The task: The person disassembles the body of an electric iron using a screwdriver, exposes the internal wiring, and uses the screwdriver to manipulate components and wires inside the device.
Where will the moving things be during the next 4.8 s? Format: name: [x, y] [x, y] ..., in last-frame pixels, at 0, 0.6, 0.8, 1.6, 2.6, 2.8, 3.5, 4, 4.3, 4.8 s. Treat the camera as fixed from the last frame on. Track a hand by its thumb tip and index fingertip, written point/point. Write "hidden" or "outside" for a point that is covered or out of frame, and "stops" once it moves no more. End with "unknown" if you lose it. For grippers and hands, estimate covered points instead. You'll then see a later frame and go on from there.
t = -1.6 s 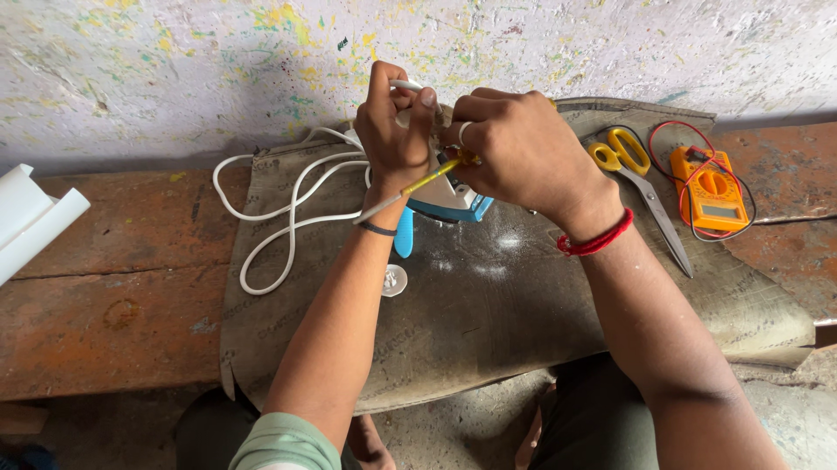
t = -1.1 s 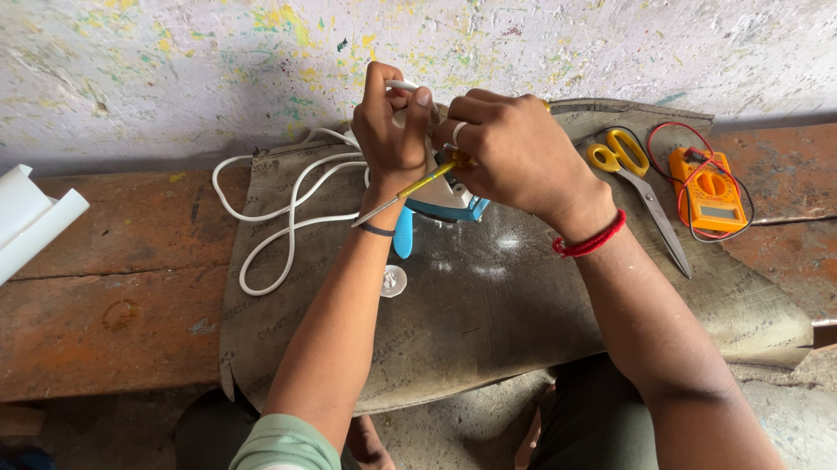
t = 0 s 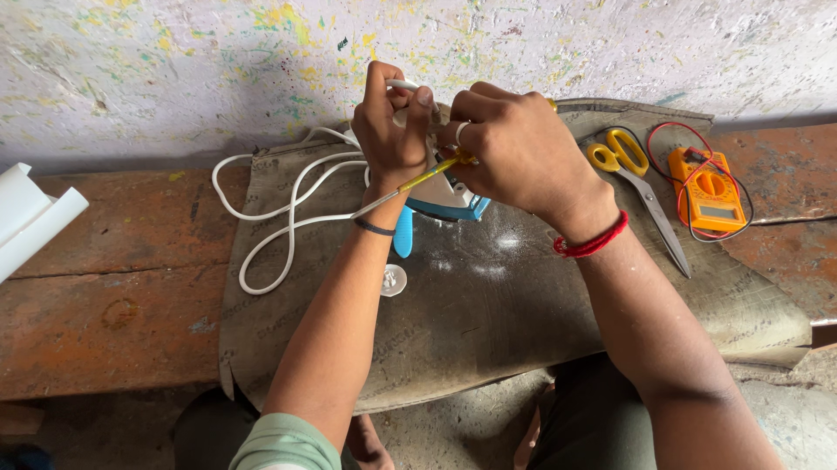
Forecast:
white and blue electric iron: [438, 184] [438, 183] [437, 183] [441, 184] [434, 179] [434, 177] [449, 164] [448, 160] stops
yellow screwdriver: [445, 164] [444, 166] [444, 166] [444, 168] [442, 164] [443, 164] [528, 62] [554, 176] [561, 145] [569, 104]
left hand: [425, 86]/[407, 89] [424, 85]/[406, 87] [423, 85]/[405, 91] [428, 88]/[408, 89] [418, 83]/[400, 88] [418, 84]/[402, 87] [410, 87]/[397, 80] [405, 86]/[390, 79] [406, 84]/[391, 79] [395, 84]/[379, 83]
right hand: [456, 159]/[451, 146] [455, 158]/[434, 134] [453, 159]/[439, 139] [455, 166]/[450, 146] [446, 158]/[438, 147] [448, 157]/[440, 148] [502, 86]/[506, 86] [514, 192]/[511, 191] [537, 151]/[527, 130] [596, 125]/[596, 91]

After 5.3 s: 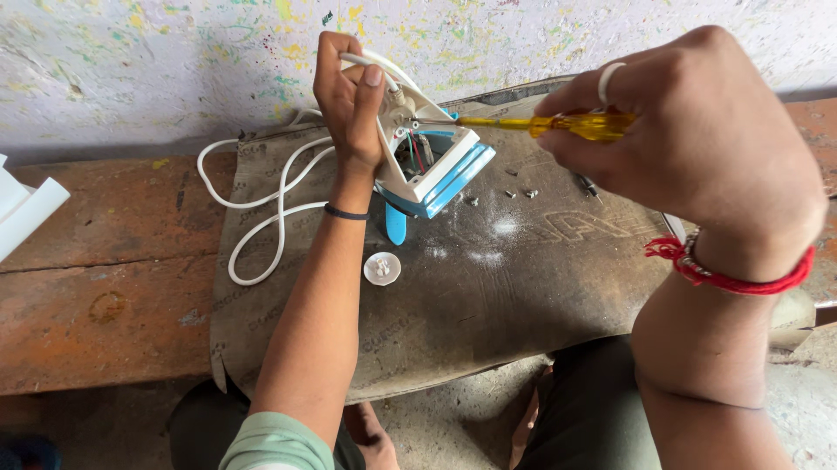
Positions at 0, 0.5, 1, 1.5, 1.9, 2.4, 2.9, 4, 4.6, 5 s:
white and blue electric iron: [424, 153] [432, 164] [430, 167] [431, 164] [430, 162] [429, 163] [433, 168] [433, 163] [427, 159] [432, 156]
yellow screwdriver: [530, 124] [508, 107] [557, 142] [540, 141] [537, 140] [533, 142] [527, 150] [522, 127] [508, 126] [525, 132]
left hand: [378, 73]/[364, 56] [423, 87]/[402, 37] [416, 87]/[399, 75] [409, 82]/[389, 77] [407, 81]/[386, 77] [404, 82]/[385, 79] [417, 88]/[403, 89] [403, 89]/[389, 94] [387, 82]/[374, 90] [398, 79]/[381, 89]
right hand: [554, 139]/[554, 109] [524, 116]/[542, 106] [585, 146]/[594, 120] [566, 154]/[567, 134] [568, 155]/[583, 141] [551, 158]/[565, 146] [538, 166]/[588, 164] [822, 49]/[690, 147] [725, 37]/[643, 113] [714, 60]/[632, 96]

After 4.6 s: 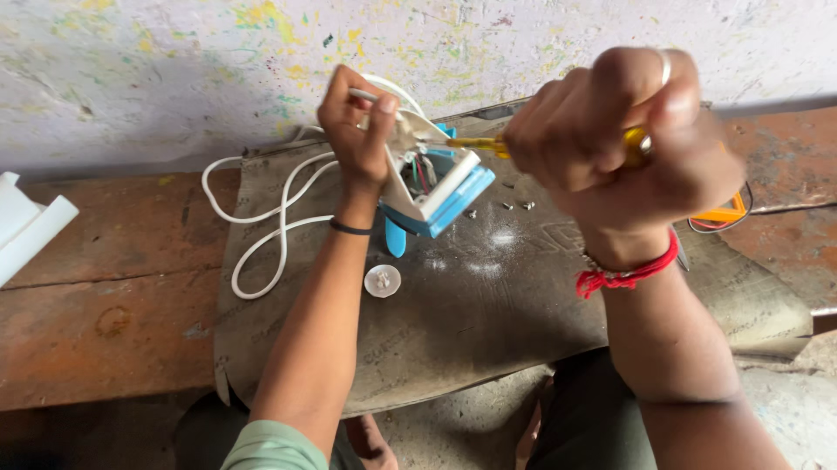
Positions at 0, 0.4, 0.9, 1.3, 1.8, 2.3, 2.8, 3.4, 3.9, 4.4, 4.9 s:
yellow screwdriver: [497, 145] [515, 149] [481, 154] [510, 125] [505, 146] [492, 150] [500, 155] [492, 152] [489, 159] [500, 168] [509, 171]
left hand: [388, 100]/[376, 107] [399, 97]/[383, 106] [381, 95]/[372, 101] [383, 98]/[370, 106] [393, 102]/[381, 109] [405, 110]/[388, 115] [384, 99]/[377, 104] [378, 96]/[366, 104] [378, 104]/[372, 108] [394, 103]/[384, 109] [394, 106]/[384, 110]
right hand: [687, 66]/[622, 132] [684, 84]/[613, 116] [643, 142]/[575, 174] [682, 36]/[622, 103] [724, 91]/[636, 115] [651, 105]/[614, 148] [647, 100]/[669, 88] [692, 146]/[618, 175] [531, 120]/[533, 143] [518, 171]/[534, 164] [532, 204]/[531, 170]

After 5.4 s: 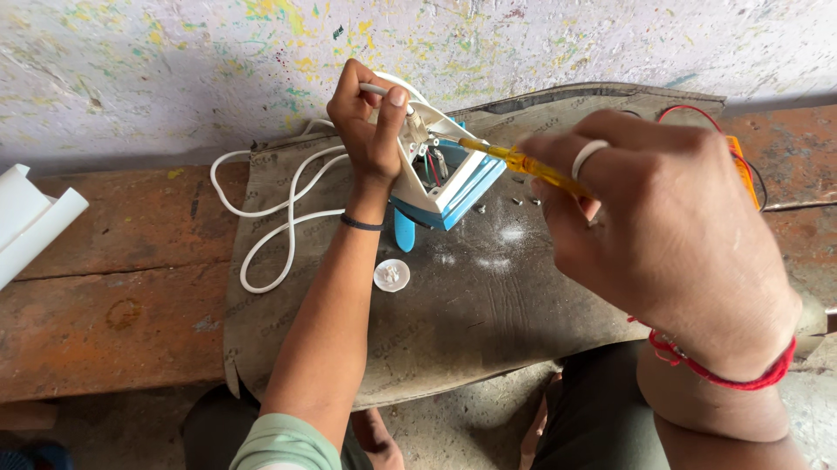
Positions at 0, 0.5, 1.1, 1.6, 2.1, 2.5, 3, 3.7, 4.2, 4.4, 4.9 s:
yellow screwdriver: [518, 161] [514, 173] [513, 155] [510, 151] [508, 145] [528, 155] [514, 150] [514, 148] [516, 149] [503, 150] [483, 151]
right hand: [553, 184]/[530, 155] [550, 213]/[526, 166] [541, 178]/[536, 171] [547, 171]/[617, 218] [586, 160]/[568, 122] [572, 176]/[581, 165] [584, 142]/[531, 127] [566, 168]/[639, 192] [561, 180]/[634, 191] [538, 170]/[561, 154] [508, 172]/[530, 153]

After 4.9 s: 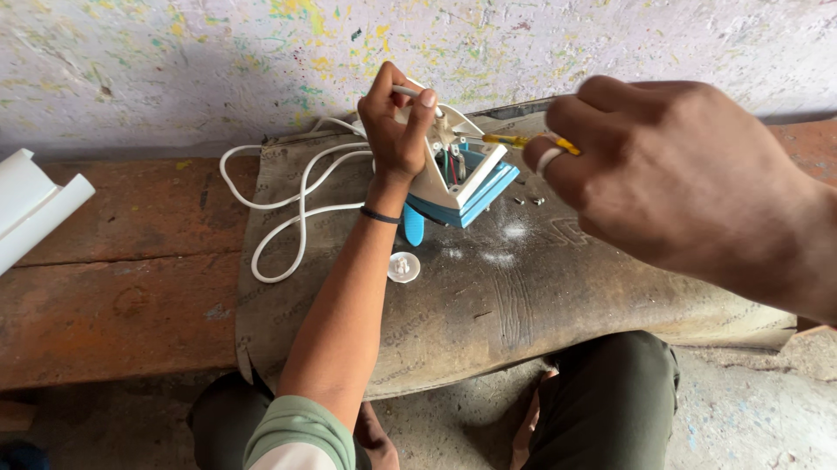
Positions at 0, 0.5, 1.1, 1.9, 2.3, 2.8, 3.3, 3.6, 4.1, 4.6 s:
white and blue electric iron: [456, 166] [451, 165] [452, 165] [447, 160] [440, 160] [433, 156] [426, 160] [428, 165] stops
yellow screwdriver: [519, 141] [521, 141] [533, 143] [530, 143] [547, 153] [583, 64] [437, 96] [434, 100] [430, 104] [440, 96]
left hand: [430, 94]/[409, 107] [424, 93]/[407, 107] [423, 94]/[406, 107] [411, 89]/[400, 103] [401, 88]/[393, 100] [385, 83]/[378, 97] [389, 82]/[384, 93] [396, 85]/[388, 96] [397, 84]/[387, 98] [405, 89]/[396, 97]
right hand: [543, 158]/[559, 145] [553, 161]/[560, 146] [575, 165]/[627, 165] [574, 138]/[577, 130] [584, 170]/[600, 157] [570, 113]/[562, 83] [439, 133]/[466, 132] [442, 134]/[460, 134] [439, 132]/[461, 138] [446, 136]/[466, 135]

